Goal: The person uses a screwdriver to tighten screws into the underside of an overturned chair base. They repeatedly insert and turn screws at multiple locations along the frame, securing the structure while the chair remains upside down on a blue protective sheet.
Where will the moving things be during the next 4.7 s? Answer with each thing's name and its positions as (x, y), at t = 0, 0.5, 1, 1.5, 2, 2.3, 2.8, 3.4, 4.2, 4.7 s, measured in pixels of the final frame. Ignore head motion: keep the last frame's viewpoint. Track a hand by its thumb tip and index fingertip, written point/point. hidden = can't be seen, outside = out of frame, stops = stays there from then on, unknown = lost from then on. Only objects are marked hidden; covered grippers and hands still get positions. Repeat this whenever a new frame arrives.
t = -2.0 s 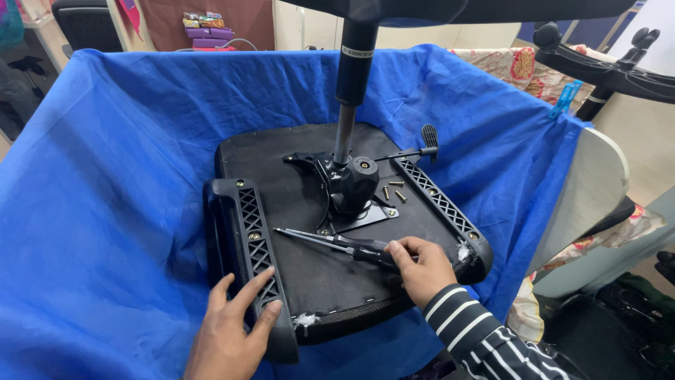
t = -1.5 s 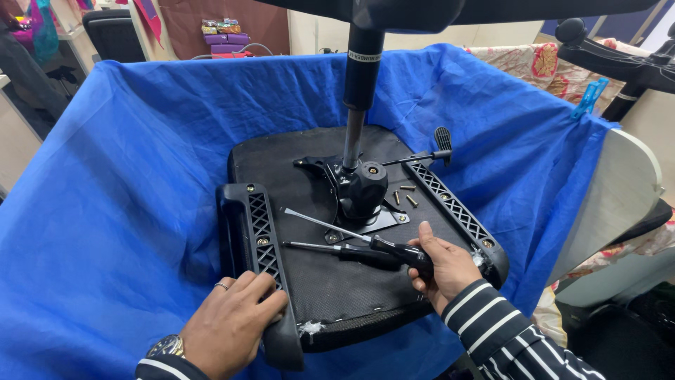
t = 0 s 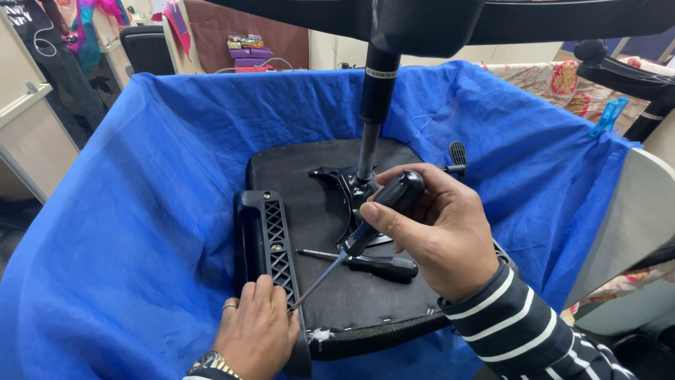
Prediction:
black-handled flathead screwdriver: (356, 241) (354, 242) (349, 245) (330, 240) (324, 240) (326, 240) (302, 238) (309, 234) (307, 228) (301, 233)
left hand: (297, 317)/(282, 303) (292, 329)/(271, 301) (281, 320)/(259, 303) (281, 315)/(261, 295) stops
right hand: (368, 212)/(375, 187) (365, 213)/(373, 182) (356, 220)/(366, 185) (331, 212)/(347, 175) (327, 214)/(341, 178) (327, 215)/(341, 177) (314, 198)/(318, 163) (327, 189)/(325, 157) (330, 180)/(317, 153) (305, 184)/(306, 157)

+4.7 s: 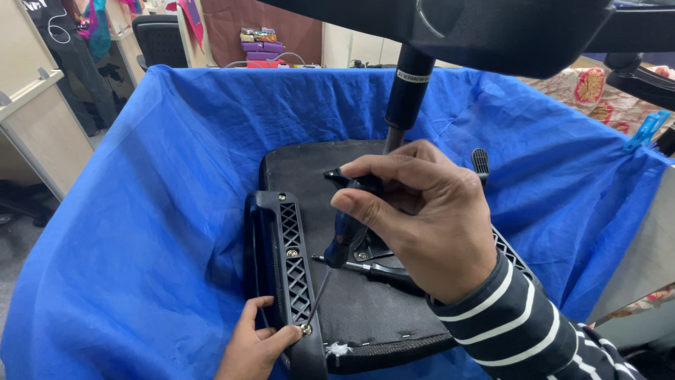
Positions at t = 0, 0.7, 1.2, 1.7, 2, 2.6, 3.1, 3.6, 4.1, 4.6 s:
black-handled flathead screwdriver: (337, 251) (333, 243) (327, 244) (333, 235) (336, 244) (341, 234) (371, 249) (371, 249) (383, 253) (381, 258)
right hand: (344, 199)/(344, 168) (342, 186)/(339, 159) (334, 198)/(336, 159) (346, 190)/(342, 148) (341, 194)/(339, 160) (350, 200)/(353, 156) (394, 215)/(402, 171) (398, 214)/(406, 172) (414, 222)/(423, 181) (411, 226)/(421, 185)

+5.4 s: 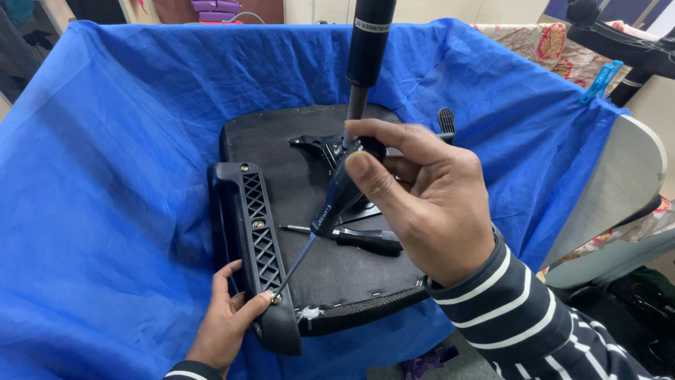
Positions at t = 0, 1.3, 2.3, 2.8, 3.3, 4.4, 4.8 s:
black-handled flathead screwdriver: (325, 221) (326, 218) (345, 221) (320, 222) (325, 222) (317, 218) (321, 210)
right hand: (351, 170)/(349, 126) (365, 180)/(358, 128) (378, 174)/(381, 125) (350, 174)/(346, 130) (355, 168)/(350, 129) (351, 176)/(343, 126) (363, 163)/(349, 117)

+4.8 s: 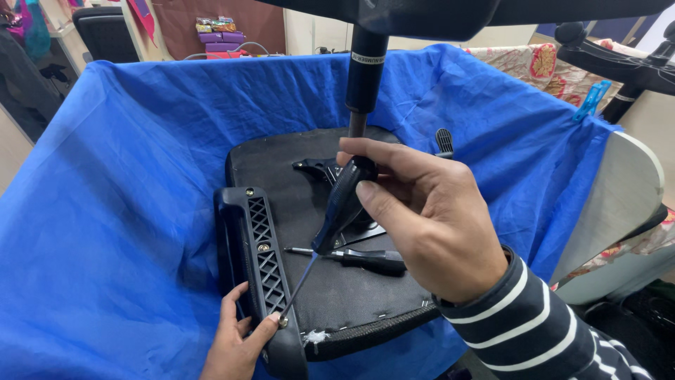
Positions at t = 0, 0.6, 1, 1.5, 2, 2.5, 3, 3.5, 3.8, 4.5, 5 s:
black-handled flathead screwdriver: (325, 239) (310, 249) (310, 246) (317, 256) (413, 282) (392, 281) (374, 280) (359, 279) (371, 284) (425, 257) (464, 267)
brass-colored screw: (282, 320) (279, 320) (278, 321) (278, 324) (277, 322) (281, 323) (242, 349) (214, 368) (232, 351) (383, 261) (420, 206)
left hand: (274, 313)/(249, 288) (273, 314)/(247, 288) (272, 314)/(246, 289) (274, 316)/(248, 290) (273, 320)/(269, 300) (284, 331)/(276, 317) (246, 302)/(251, 298) (223, 367)/(217, 360) (237, 346)/(235, 347) (383, 250)/(383, 246) (341, 280)/(330, 265)
right hand: (363, 194)/(349, 152) (337, 217)/(326, 165) (342, 199)/(329, 162) (349, 198)/(339, 167) (392, 193)/(373, 204) (342, 261)/(339, 268) (340, 268)/(340, 277) (340, 279)/(343, 275) (351, 289)/(350, 280) (394, 262)/(388, 257) (427, 214)/(426, 211)

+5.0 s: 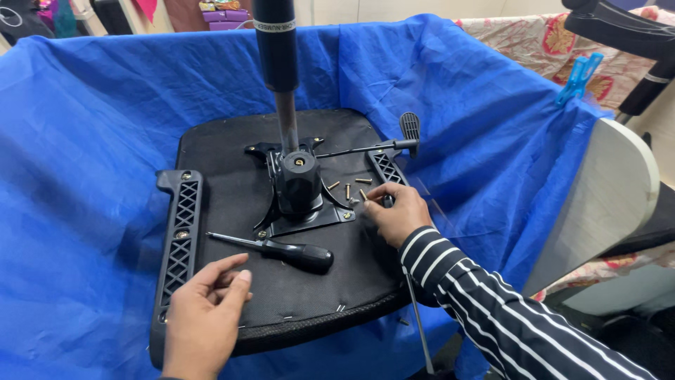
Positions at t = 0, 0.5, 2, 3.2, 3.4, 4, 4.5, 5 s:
black-handled flathead screwdriver: (405, 269) (347, 228) (124, 159) (101, 145) (110, 144) (75, 142) stops
brass-colored screw: (364, 195) (328, 178) hidden hidden hidden hidden hidden hidden
left hand: (247, 274)/(245, 256) (188, 326)/(152, 291) (208, 257)/(164, 208) (206, 257)/(164, 207) (205, 257)/(163, 206) (204, 256)/(163, 205) (206, 257)/(163, 204) (193, 225)/(167, 192)
right hand: (369, 205)/(372, 201) (349, 180)/(351, 152) (116, 129)/(122, 94) (72, 113)/(76, 63) (93, 109)/(95, 70) (52, 96)/(74, 84) (44, 51)/(87, 89) (12, 66)/(64, 91)

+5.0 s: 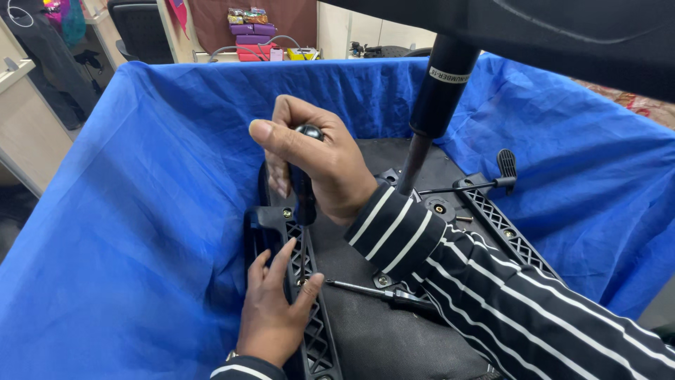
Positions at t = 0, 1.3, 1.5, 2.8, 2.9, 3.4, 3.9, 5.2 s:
black-handled flathead screwdriver: (305, 208) (300, 240) (309, 237) (320, 222) (320, 227) (289, 217) (276, 233) (293, 210)
brass-colored screw: (303, 282) (286, 331) (289, 326) (289, 310) (291, 312) (285, 309) (283, 305) (284, 297)
left hand: (324, 273)/(288, 236) (334, 325)/(270, 247) stops
right hand: (260, 125)/(290, 149) (269, 106)/(286, 162) (294, 109)/(304, 143) (328, 74)/(342, 155) (330, 78)/(346, 162) (260, 89)/(269, 135) (249, 101)/(259, 171) (301, 126)/(288, 111)

